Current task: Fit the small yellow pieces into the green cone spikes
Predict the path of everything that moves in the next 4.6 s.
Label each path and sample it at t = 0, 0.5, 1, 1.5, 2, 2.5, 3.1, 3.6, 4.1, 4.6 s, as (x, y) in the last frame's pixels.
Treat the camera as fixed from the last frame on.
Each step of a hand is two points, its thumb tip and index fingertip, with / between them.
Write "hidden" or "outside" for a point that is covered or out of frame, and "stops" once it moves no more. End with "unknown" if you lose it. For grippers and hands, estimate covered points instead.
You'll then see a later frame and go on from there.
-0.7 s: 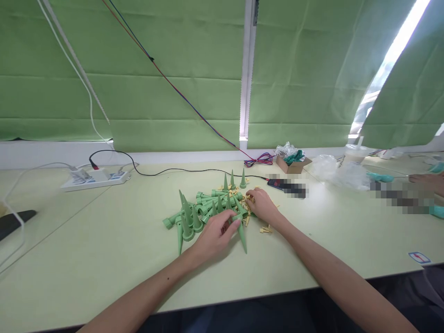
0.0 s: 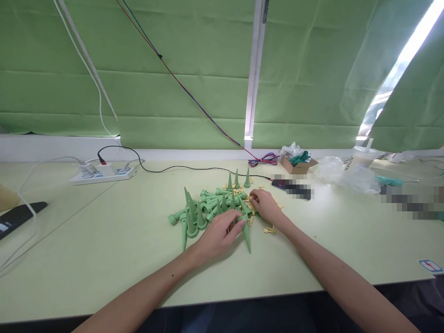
green cone spike: (246, 231) (246, 231) (247, 231) (247, 231) (246, 231) (244, 232) (240, 235) (238, 240) stops
small yellow plastic piece: hidden hidden hidden hidden hidden (251, 194) (251, 193) (246, 196) (245, 202) (246, 202)
left hand: (243, 220)/(242, 227) (243, 222)/(243, 228) (243, 222)/(243, 228) (243, 222)/(243, 228) (242, 221)/(242, 227) (243, 219)/(239, 228) (241, 217)/(236, 228) (241, 222)/(232, 233) (240, 224)/(235, 233) (238, 222)/(239, 227)
right hand: (253, 199)/(249, 198) (253, 199)/(249, 198) (253, 198)/(250, 199) (252, 200)/(250, 198) (253, 196)/(250, 198) (254, 194)/(251, 199) (254, 194)/(248, 195) (248, 197)/(246, 202) (247, 205)/(245, 208) (248, 204)/(246, 208)

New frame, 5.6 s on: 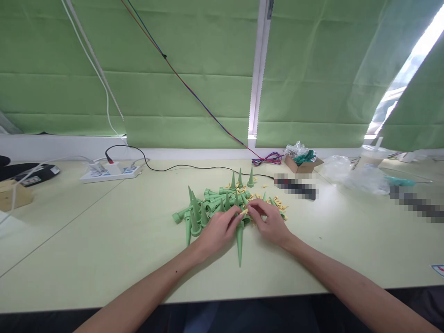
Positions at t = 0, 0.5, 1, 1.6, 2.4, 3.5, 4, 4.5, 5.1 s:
green cone spike: (239, 238) (239, 237) (239, 237) (239, 240) (243, 234) (243, 222) stops
left hand: (241, 215)/(243, 220) (241, 214)/(242, 221) (242, 216)/(244, 221) (244, 224)/(240, 228) (247, 219)/(240, 228) (242, 210)/(238, 215) (240, 208)/(237, 212) stops

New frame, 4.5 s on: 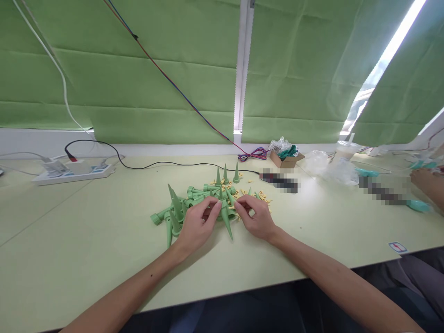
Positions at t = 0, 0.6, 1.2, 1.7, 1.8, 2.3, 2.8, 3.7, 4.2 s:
small yellow plastic piece: (234, 203) (234, 204) (232, 205) (233, 211) (233, 212) (233, 213) (235, 211) stops
left hand: (221, 205)/(220, 211) (222, 206)/(221, 212) (223, 209)/(223, 213) (225, 214)/(224, 215) (225, 214)/(224, 215) (224, 214)/(224, 214) (225, 213)/(224, 203) (230, 216)/(223, 226) (230, 218)/(220, 224)
right hand: (237, 204)/(236, 210) (235, 206)/(235, 212) (234, 208)/(236, 214) (233, 205)/(239, 215) (232, 204)/(239, 214) (231, 204)/(242, 219) stops

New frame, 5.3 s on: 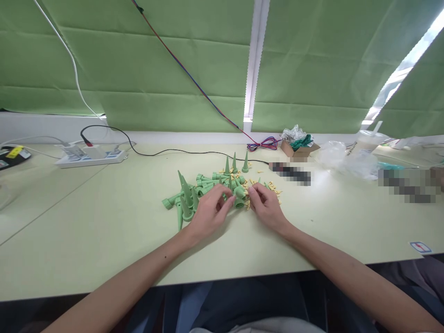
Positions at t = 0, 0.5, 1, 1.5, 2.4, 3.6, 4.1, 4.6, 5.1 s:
green cone spike: (239, 193) (238, 200) (239, 207) (241, 207) (238, 199) (238, 202) (237, 203) (239, 200) (241, 195)
small yellow plastic piece: (246, 192) (244, 196) (244, 198) (246, 203) (245, 202) (245, 201) (244, 200) (244, 200) (249, 194)
left hand: (234, 198)/(232, 201) (237, 192)/(236, 217) (239, 200)/(229, 216) (240, 206)/(227, 213) (235, 202)/(238, 200) (236, 193)/(235, 218) (237, 196)/(234, 210) (241, 208)/(235, 211) (236, 199)/(233, 208)
right hand: (249, 189)/(253, 201) (246, 192)/(249, 203) (246, 194)/(250, 205) (247, 193)/(254, 209) (246, 193)/(253, 210) (247, 198)/(252, 211) (245, 198)/(250, 210) (245, 197)/(256, 213) (250, 190)/(255, 204)

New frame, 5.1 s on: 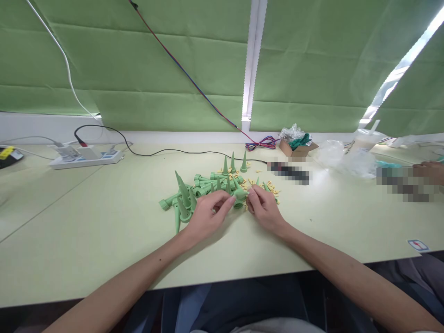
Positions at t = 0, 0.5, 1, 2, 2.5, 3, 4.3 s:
green cone spike: (239, 195) (238, 204) (239, 204) (240, 195) (238, 202) stops
small yellow plastic piece: (247, 194) (242, 196) (245, 204) (246, 197) (246, 199) stops
left hand: (235, 199)/(231, 209) (237, 200)/(232, 215) (242, 211)/(230, 213) (236, 200)/(233, 204) (236, 193)/(237, 220) (237, 201)/(231, 213) (239, 208)/(232, 212)
right hand: (248, 190)/(254, 205) (245, 196)/(248, 208) (245, 194)/(254, 212) (248, 191)/(253, 208) (247, 197)/(252, 210) stops

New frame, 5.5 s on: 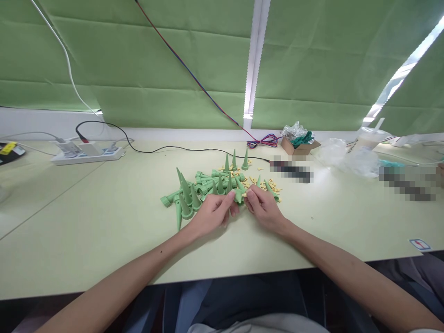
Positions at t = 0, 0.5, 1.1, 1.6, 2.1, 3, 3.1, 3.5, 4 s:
green cone spike: (239, 194) (238, 200) (241, 206) (240, 202) (240, 200) (237, 198) stops
left hand: (235, 193)/(236, 217) (237, 194)/(232, 212) (242, 204)/(229, 212) (241, 205)/(230, 208) (239, 204)/(236, 205) (234, 190)/(238, 208) (235, 191)/(239, 207) (240, 198)/(237, 209) (239, 203)/(232, 211)

